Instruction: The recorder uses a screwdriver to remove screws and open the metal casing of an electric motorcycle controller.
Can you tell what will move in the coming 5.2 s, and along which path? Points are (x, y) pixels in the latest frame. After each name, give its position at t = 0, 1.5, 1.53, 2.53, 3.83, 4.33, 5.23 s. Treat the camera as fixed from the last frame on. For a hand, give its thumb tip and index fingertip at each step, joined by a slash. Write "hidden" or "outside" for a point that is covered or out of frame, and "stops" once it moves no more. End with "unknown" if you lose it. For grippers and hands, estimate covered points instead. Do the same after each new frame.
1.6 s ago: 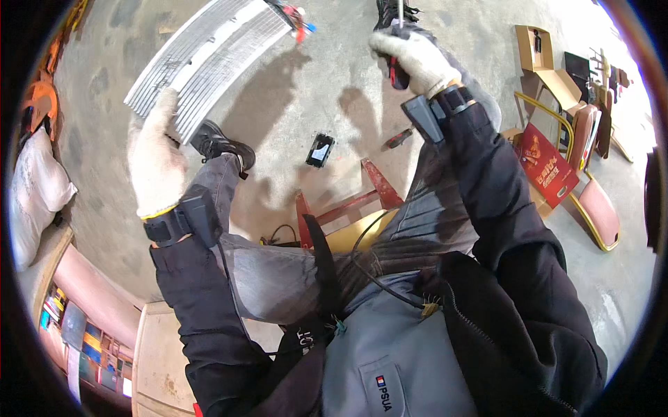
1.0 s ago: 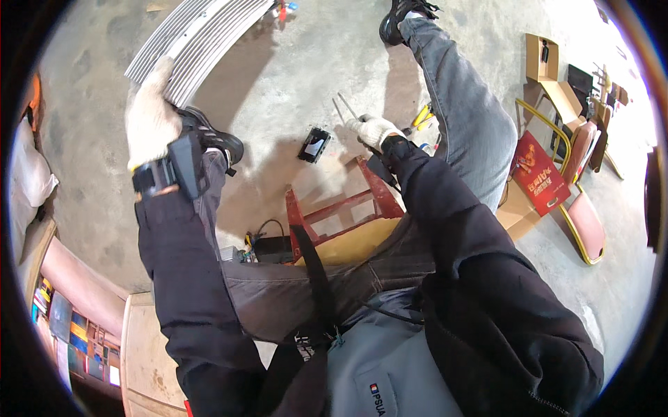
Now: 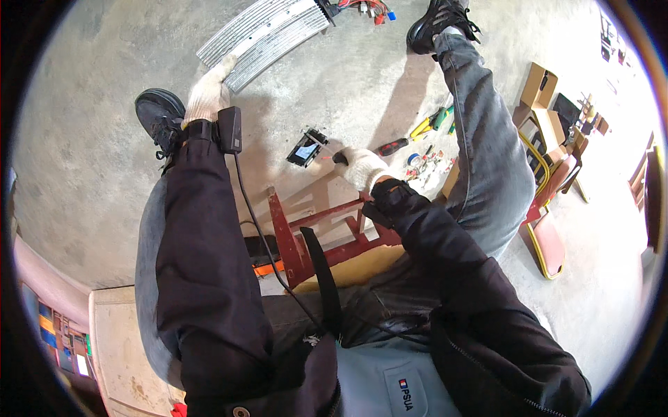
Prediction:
screwdriver with red and black handle: (338, 156) (332, 130) (337, 129) (387, 204) (424, 244) (347, 295) (368, 303)
left hand: (233, 56)/(227, 50) (239, 93)/(255, 94) (246, 89)/(263, 90) (223, 120)/(268, 113) (150, 186)/(295, 97) (129, 238)/(181, 174) (121, 275)/(211, 232)
right hand: (337, 164)/(339, 157) (340, 149)/(337, 136) (344, 149)/(341, 134) (404, 237)/(390, 185) (428, 286)/(412, 238) (360, 329)/(354, 258) (384, 310)/(426, 276)

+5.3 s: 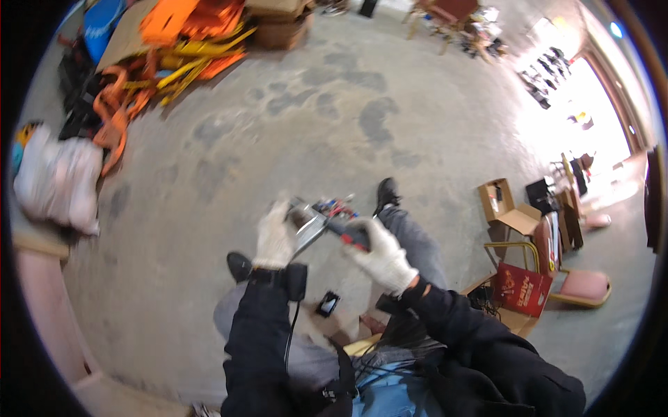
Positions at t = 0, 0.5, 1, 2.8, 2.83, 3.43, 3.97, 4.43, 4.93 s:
ribbed silver motorcycle controller with colored wires: (310, 227) (310, 227) (295, 236) (300, 233) (298, 234) (300, 230) (299, 230) (294, 219) (303, 211)
screwdriver with red and black handle: (332, 224) (346, 217) (333, 231) (325, 236) (324, 237) (322, 236) (319, 238) (327, 234) (339, 220)
left hand: (282, 191)/(298, 199) (245, 227)/(251, 233) (273, 247)/(277, 258) (283, 254)/(286, 258) (281, 254)/(286, 258) (287, 247)/(290, 243) (286, 246)/(287, 241) (277, 234)/(273, 228) (273, 233)/(269, 229)
right hand: (348, 246)/(355, 226) (360, 238)/(366, 221) (350, 242)/(356, 232) (334, 243)/(342, 235) (334, 243)/(342, 235) (332, 243)/(338, 232) (327, 244)/(335, 235) (338, 243)/(347, 235) (357, 227)/(359, 224)

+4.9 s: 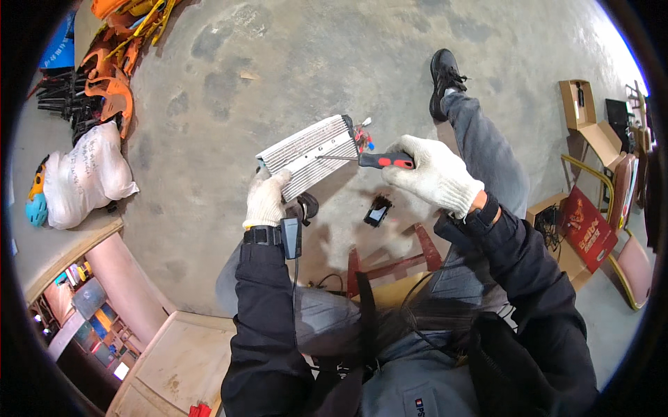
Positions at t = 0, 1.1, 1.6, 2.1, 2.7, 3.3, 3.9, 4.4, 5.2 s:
ribbed silver motorcycle controller with colored wires: (309, 156) (311, 166) (310, 169) (308, 170) (311, 169) stops
screwdriver with red and black handle: (366, 160) (368, 175) (365, 176) (360, 172) (364, 172) (361, 173) (360, 171) (357, 164) (359, 164)
left hand: (288, 173)/(286, 161) (287, 183)/(288, 169) (289, 184)/(291, 169) (291, 182)/(291, 171) (293, 180)/(293, 173) (292, 180)/(293, 171) (292, 176)/(293, 170) stops
right hand: (392, 176)/(397, 160) (395, 193)/(401, 173) (391, 195)/(399, 174) (390, 185)/(395, 148) (386, 179)/(397, 145) (381, 178)/(395, 151) (378, 178)/(390, 146) (381, 171)/(390, 140) (376, 175)/(386, 142)

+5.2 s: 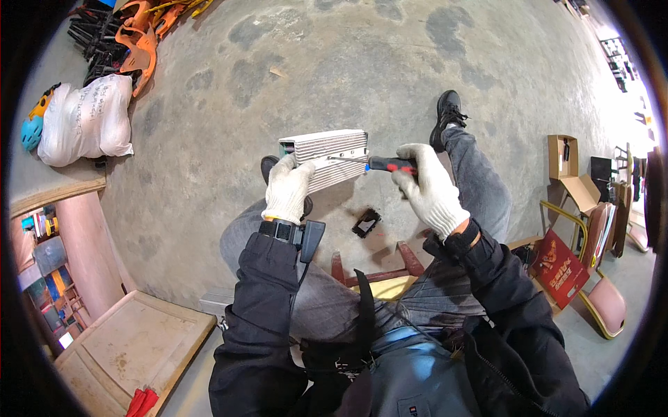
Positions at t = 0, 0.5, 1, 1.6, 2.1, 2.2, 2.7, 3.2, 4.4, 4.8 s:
screwdriver with red and black handle: (376, 163) (372, 163) (372, 163) (374, 161) (373, 164) (375, 163) (374, 162) (372, 164) (371, 170) (423, 129)
right hand: (391, 173)/(401, 149) (394, 165)/(406, 157) (397, 168)/(405, 158) (396, 163)/(408, 150) (395, 166)/(404, 163) (396, 167)/(406, 162) (392, 176)/(402, 152) (389, 180)/(397, 158) (385, 164)/(386, 183) (416, 150)/(414, 149)

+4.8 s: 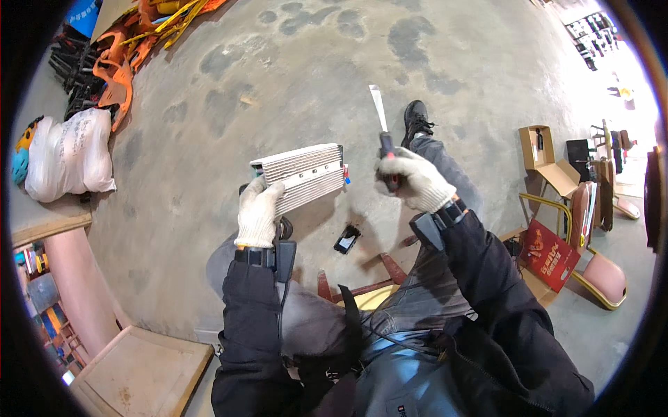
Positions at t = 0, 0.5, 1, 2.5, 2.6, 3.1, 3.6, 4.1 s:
ribbed silver motorcycle controller with colored wires: (302, 176) (317, 165) (314, 167) (315, 145) (308, 139) (263, 98) (269, 114) (264, 125)
screwdriver with red and black handle: (386, 141) (388, 132) (381, 139) (375, 149) (374, 149) (355, 148) (349, 152) (358, 148)
left hand: (280, 184)/(280, 173) (281, 183)/(280, 170) (288, 184)/(287, 171) (339, 185)/(343, 136) (340, 183)/(322, 130) (295, 148)/(279, 127) (277, 142)/(256, 117) (277, 136)/(257, 124)
right hand: (382, 161)/(380, 160) (369, 149)/(369, 149) (363, 152)/(363, 150) (368, 121)/(354, 129) (369, 121)/(355, 129) (352, 124)/(338, 138) (337, 134)/(329, 152) (375, 180)/(374, 137)

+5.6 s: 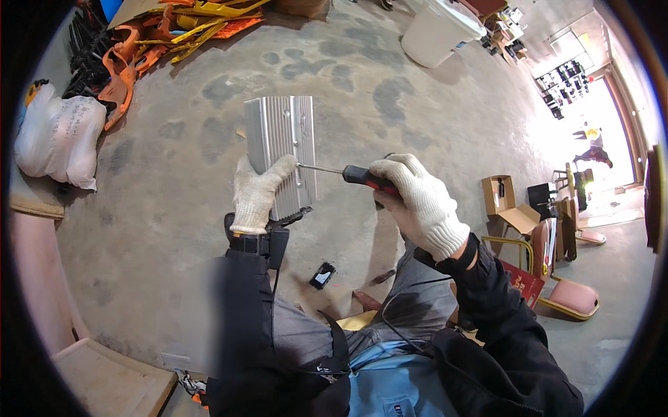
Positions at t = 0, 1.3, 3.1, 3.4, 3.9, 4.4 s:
ribbed silver motorcycle controller with colored wires: (282, 154) (296, 155) (294, 161) (305, 164) (307, 167) (311, 166)
screwdriver with red and black handle: (352, 174) (365, 176) (358, 197) (370, 193) (370, 193) (378, 195)
left hand: (294, 158)/(272, 154) (305, 160)/(281, 153) (310, 171)/(290, 154) (309, 170)/(291, 151) (308, 171)/(290, 152) (323, 173)/(300, 162)
right hand: (377, 196)/(378, 168) (388, 198)/(395, 170) (380, 218)/(384, 189) (382, 201)/(388, 192) (380, 203)/(387, 192) (399, 206)/(402, 204)

